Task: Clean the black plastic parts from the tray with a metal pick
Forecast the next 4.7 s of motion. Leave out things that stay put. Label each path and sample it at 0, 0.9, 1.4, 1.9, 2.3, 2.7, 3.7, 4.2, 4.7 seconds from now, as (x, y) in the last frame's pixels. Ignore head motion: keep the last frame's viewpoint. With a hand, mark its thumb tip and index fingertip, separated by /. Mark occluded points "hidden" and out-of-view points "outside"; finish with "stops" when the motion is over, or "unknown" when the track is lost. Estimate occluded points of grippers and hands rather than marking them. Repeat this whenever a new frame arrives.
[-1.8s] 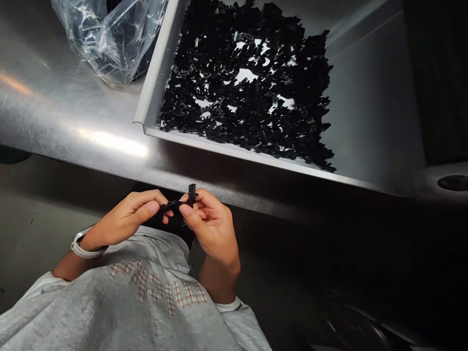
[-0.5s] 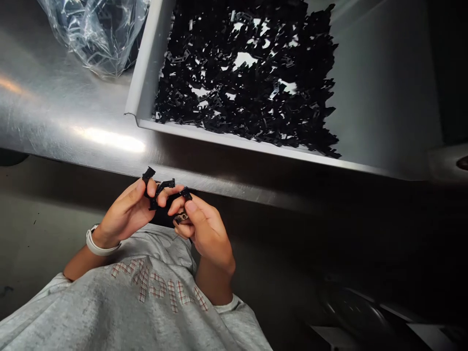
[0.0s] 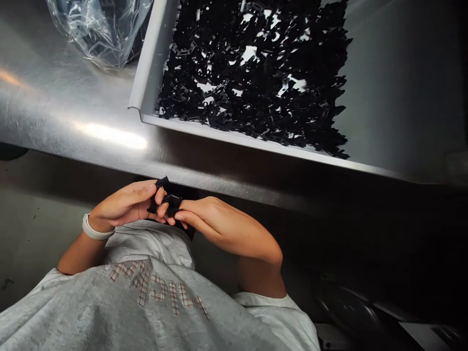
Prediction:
bunch of small black plastic parts: (166, 197) (162, 173) (155, 172) (156, 177) (168, 192) (168, 195) (172, 205) stops
thin metal pick: hidden (204, 206) (187, 202) (186, 219) (244, 255) (233, 246) (215, 231) (214, 233) (213, 236)
left hand: (157, 186)/(156, 204) (146, 159)/(149, 172) (136, 163)/(141, 175) (136, 167)/(142, 186) (149, 180)/(160, 204) (155, 191)/(173, 214) (162, 198)/(167, 231) (161, 197)/(164, 233) (157, 198)/(161, 234)
right hand: (174, 212)/(178, 232) (240, 168)/(230, 195) (193, 199)/(206, 177) (187, 217)/(181, 217) unknown

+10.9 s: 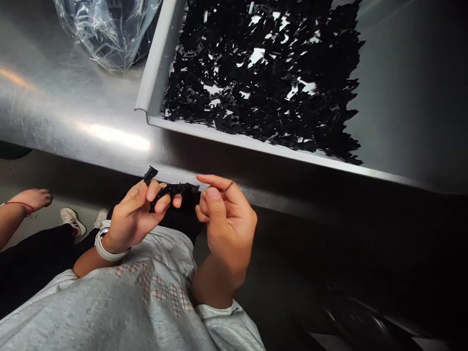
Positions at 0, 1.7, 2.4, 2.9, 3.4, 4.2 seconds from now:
bunch of small black plastic parts: (168, 189) (152, 198) (157, 198) (158, 200) stops
thin metal pick: (222, 192) hidden hidden (221, 232) (220, 233) (223, 236)
left hand: (149, 179)/(143, 206) (133, 196)/(138, 223) (141, 201)/(147, 228) (140, 201)/(148, 229) (142, 199)/(148, 227) (149, 198)/(152, 225)

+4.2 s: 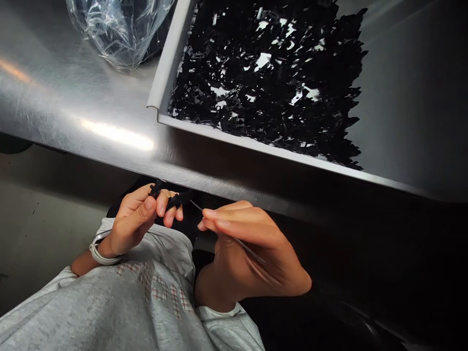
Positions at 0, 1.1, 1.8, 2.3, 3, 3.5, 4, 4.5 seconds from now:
bunch of small black plastic parts: (170, 198) (173, 195) (176, 199) (178, 203) (178, 202) (181, 199) (177, 191) (174, 192)
thin metal pick: (233, 235) (210, 196) (205, 196) (204, 190) (206, 198) (221, 192) (184, 257) (182, 258)
left hand: (159, 195)/(160, 222) (162, 188)/(149, 210) (169, 190)/(161, 212) (172, 193)/(167, 220) (170, 189)/(169, 217) (175, 186)/(180, 209) (170, 187)/(191, 198) (167, 188)/(185, 200)
right hand: (211, 211)/(212, 220) (184, 196)/(189, 207) (180, 200)/(183, 201) (179, 196)/(181, 194) (184, 203)/(188, 208) (193, 195)/(196, 192) (171, 214)/(164, 212) (167, 218)/(159, 215)

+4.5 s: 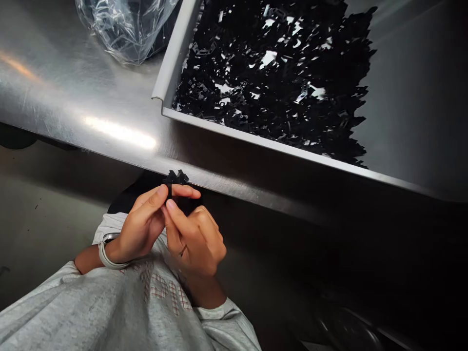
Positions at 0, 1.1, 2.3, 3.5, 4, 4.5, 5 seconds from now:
bunch of small black plastic parts: (176, 184) (176, 188) (187, 193) (198, 187) (201, 188) (205, 193) (207, 194)
thin metal pick: (183, 250) (211, 210) (220, 199) (233, 195) (237, 204) (241, 215) (242, 221)
left hand: (170, 179)/(187, 192) (168, 176)/(167, 197) (188, 216)/(191, 209) (182, 203)/(194, 191) (186, 195)/(198, 199) (206, 198)/(190, 197) (203, 192)/(197, 203)
right hand: (169, 210)/(161, 207) (195, 198)/(184, 210) (202, 192)/(194, 189) (230, 170)/(207, 176) (232, 178)/(210, 182) (239, 186)/(217, 187) (238, 190)/(216, 191)

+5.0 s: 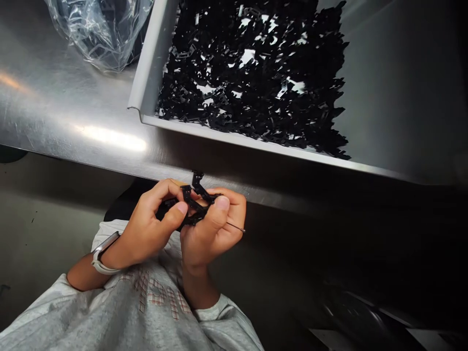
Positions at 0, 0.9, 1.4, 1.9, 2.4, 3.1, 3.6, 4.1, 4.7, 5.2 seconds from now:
bunch of small black plastic parts: (193, 199) (191, 198) (185, 197) (163, 195) (166, 195) (168, 197) (166, 194) (172, 199) (179, 208) (184, 211)
thin metal pick: (228, 223) (225, 214) (217, 214) hidden hidden (184, 248) (186, 250) hidden hidden (236, 264)
left hand: (188, 197)/(185, 208) (172, 173)/(182, 181) (158, 194)/(183, 182) (152, 175)/(174, 161) (165, 183)/(177, 159) (166, 182)/(176, 160) (157, 177)/(174, 157) (158, 178)/(185, 160) (169, 206)/(202, 176) (183, 215)/(209, 181)
right hand: (222, 193)/(203, 194) (213, 186)/(197, 192) (210, 186)/(195, 192) (177, 186)/(173, 196) (175, 210)/(172, 196) (165, 218)/(160, 205) (163, 219)/(160, 210) (190, 214)/(193, 199) (189, 215)/(186, 209) (202, 218)/(194, 214)

